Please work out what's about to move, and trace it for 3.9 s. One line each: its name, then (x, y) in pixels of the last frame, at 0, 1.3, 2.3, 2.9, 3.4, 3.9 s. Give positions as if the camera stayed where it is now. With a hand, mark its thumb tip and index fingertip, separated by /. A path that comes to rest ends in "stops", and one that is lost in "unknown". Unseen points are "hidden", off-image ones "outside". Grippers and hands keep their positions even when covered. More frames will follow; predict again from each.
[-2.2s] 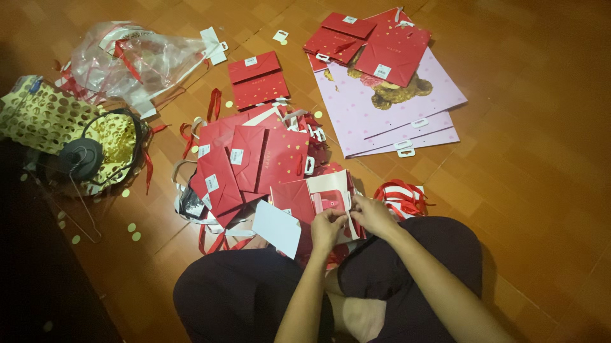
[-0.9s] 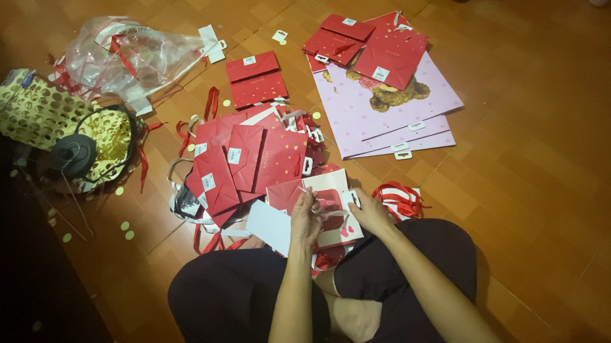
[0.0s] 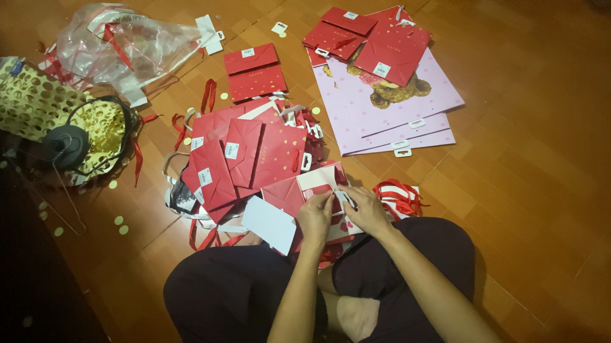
cream and red gift bag with pink cake picture: (307, 205) (309, 211) (307, 209) (309, 207) (322, 142) (268, 105)
red Valentine's Day gift bag with gold hearts: hidden hidden hidden hidden (326, 220) (309, 209)
left hand: (332, 196)/(330, 193) (337, 197)/(333, 200) (323, 198)/(319, 198) (314, 197)/(309, 199) (295, 200)/(281, 190) (343, 233)/(335, 203)
right hand: (346, 202)/(341, 186) (344, 202)/(344, 198) (347, 224)/(332, 195) (340, 241)/(335, 228) (352, 166)/(355, 170) (368, 185)/(370, 182)

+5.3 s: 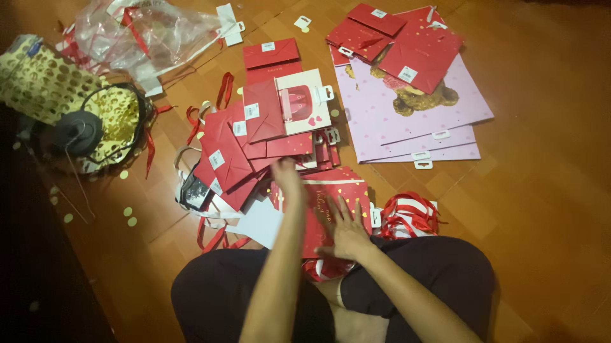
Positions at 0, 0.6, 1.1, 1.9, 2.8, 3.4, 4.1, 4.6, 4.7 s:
red Valentine's Day gift bag with gold hearts: (325, 212) (321, 220) (307, 210) stops
bundle of red ribbons: (409, 215) (409, 215) (406, 223) (370, 237) (364, 285) stops
red ribbon handle: hidden hidden hidden hidden hidden (365, 234) (397, 205) (364, 229) (362, 229)
left hand: (289, 161)/(283, 154) (369, 234)/(353, 207) (356, 220)/(333, 191) (345, 218)/(355, 198) (349, 220)/(341, 193) (339, 222)/(345, 212) (350, 228)/(342, 210) stops
right hand: (318, 253)/(318, 210) (403, 203)/(409, 183) (391, 237)/(393, 200) (394, 193)/(392, 182) (355, 213)/(352, 207) (364, 233)/(373, 233) (419, 182)/(413, 177) (360, 212)/(361, 209) (361, 214)/(361, 211)

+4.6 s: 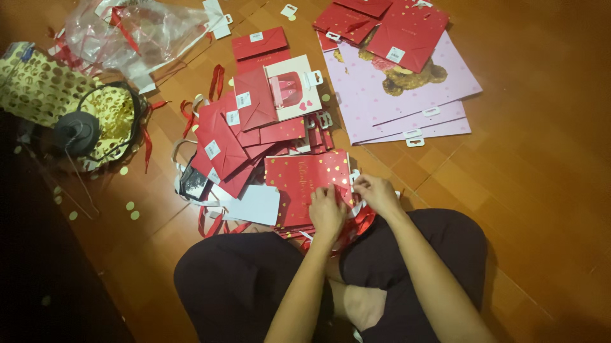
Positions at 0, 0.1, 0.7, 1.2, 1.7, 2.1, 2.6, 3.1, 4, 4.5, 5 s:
red ribbon handle: (359, 204) (358, 204) (355, 207) (351, 210) (340, 207) (339, 210) (340, 209) (344, 207) (350, 203) (328, 179) (326, 197)
left hand: (342, 202)/(332, 185) (342, 202)/(332, 185) (346, 206)/(332, 188) (351, 207)/(330, 191) (337, 204)/(338, 192) (338, 206)/(338, 191) (335, 197)/(338, 193) (335, 201)/(335, 192) (341, 194)/(339, 194) (298, 164)/(299, 164) (294, 163)/(297, 158)
right hand: (355, 187)/(356, 184) (356, 189)/(356, 187) (355, 193)/(357, 190) (348, 200)/(350, 197) (343, 194)/(346, 191) (343, 197)/(345, 194) (343, 196)/(347, 193) (346, 194)/(350, 192) (351, 181)/(363, 164) (344, 196)/(343, 191) (344, 187)/(348, 201)

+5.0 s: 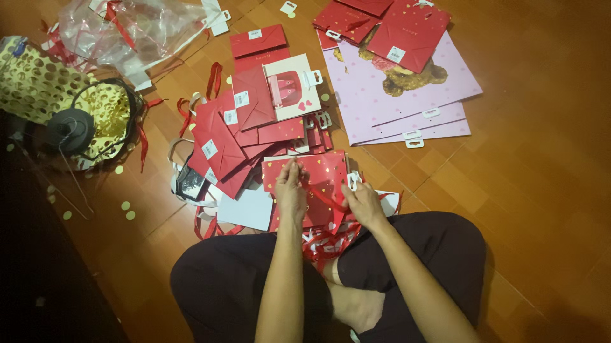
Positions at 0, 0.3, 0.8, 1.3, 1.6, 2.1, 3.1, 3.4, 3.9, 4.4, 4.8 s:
red Valentine's Day gift bag with gold hearts: (307, 193) (305, 191) (301, 193) (306, 197) (304, 203) (300, 204) (316, 205) (313, 193) (289, 191) (305, 172) (310, 198)
red ribbon handle: (326, 198) (340, 200) (340, 202) (342, 205) (342, 204) (361, 176) hidden hidden hidden hidden hidden
left hand: (293, 164)/(296, 158) (323, 177)/(324, 171) (328, 181)/(327, 178) (338, 189)/(330, 184) (344, 192)/(333, 190) (326, 187)/(318, 191) (340, 212)/(327, 209) (309, 184)/(300, 190) (300, 178)/(295, 188) (284, 178)/(283, 190) (294, 177)/(291, 175)
right hand: (344, 188)/(348, 202) (349, 187)/(353, 170) (349, 194)/(340, 174) (350, 184)/(344, 182) (346, 191)/(343, 193) (394, 165)/(389, 165) (344, 209)/(340, 202) (342, 199)/(337, 184) (322, 213)/(329, 192) (357, 185)/(354, 182) (365, 201)/(348, 199)

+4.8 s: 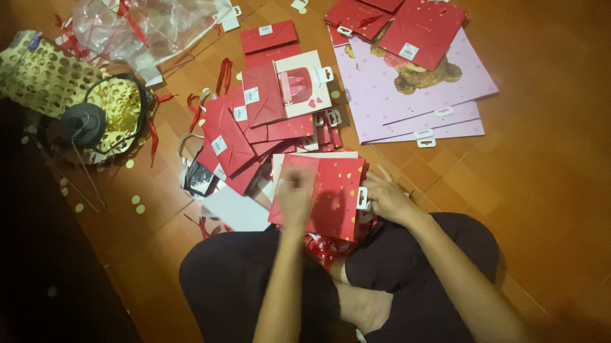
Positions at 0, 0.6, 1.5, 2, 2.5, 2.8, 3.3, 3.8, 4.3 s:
red Valentine's Day gift bag with gold hearts: (320, 196) (316, 184) (319, 182) stops
red ribbon handle: hidden (376, 193) (371, 207) (357, 213) (355, 213) (351, 212) (349, 211) (350, 210) (349, 201)
left hand: (306, 174)/(303, 173) (351, 195)/(341, 187) (342, 197)/(340, 194) (340, 199)/(342, 194) (343, 199)/(346, 196) (342, 199)/(347, 196) (344, 200)/(346, 196) (345, 196)/(348, 197) (340, 186)/(342, 189)
right hand: (376, 201)/(359, 198) (385, 182)/(378, 175) (366, 185)/(371, 184) (353, 199)/(356, 199) (355, 197)/(361, 198) (353, 202)/(357, 201) (351, 206)/(356, 205) (353, 200)/(358, 199) (356, 188)/(361, 197)

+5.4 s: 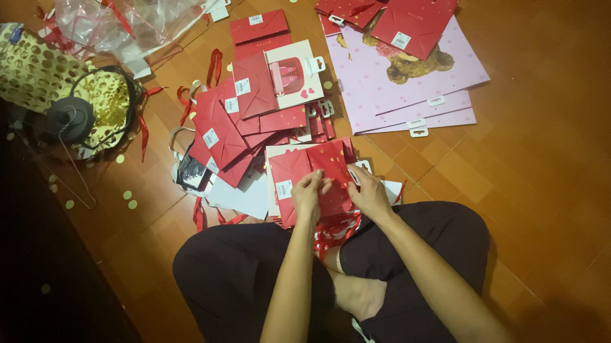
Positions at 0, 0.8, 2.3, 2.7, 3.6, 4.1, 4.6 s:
red Valentine's Day gift bag with gold hearts: (310, 181) (305, 187) (308, 195) (305, 191) (292, 188) (306, 161) (295, 162)
red ribbon handle: (336, 197) (336, 197) (351, 206) (350, 172) hidden hidden hidden
left hand: (317, 173)/(321, 172) (330, 178)/(329, 175) (331, 178)/(329, 183) (325, 176)/(324, 183) (315, 184)/(303, 158) (329, 194)/(324, 164) (303, 183)/(292, 155)
right hand: (350, 183)/(349, 165) (344, 190)/(336, 164) (351, 182)/(347, 174) (365, 168)/(364, 165) (339, 198)/(336, 191) (330, 207)/(327, 204) (340, 202)/(335, 190)

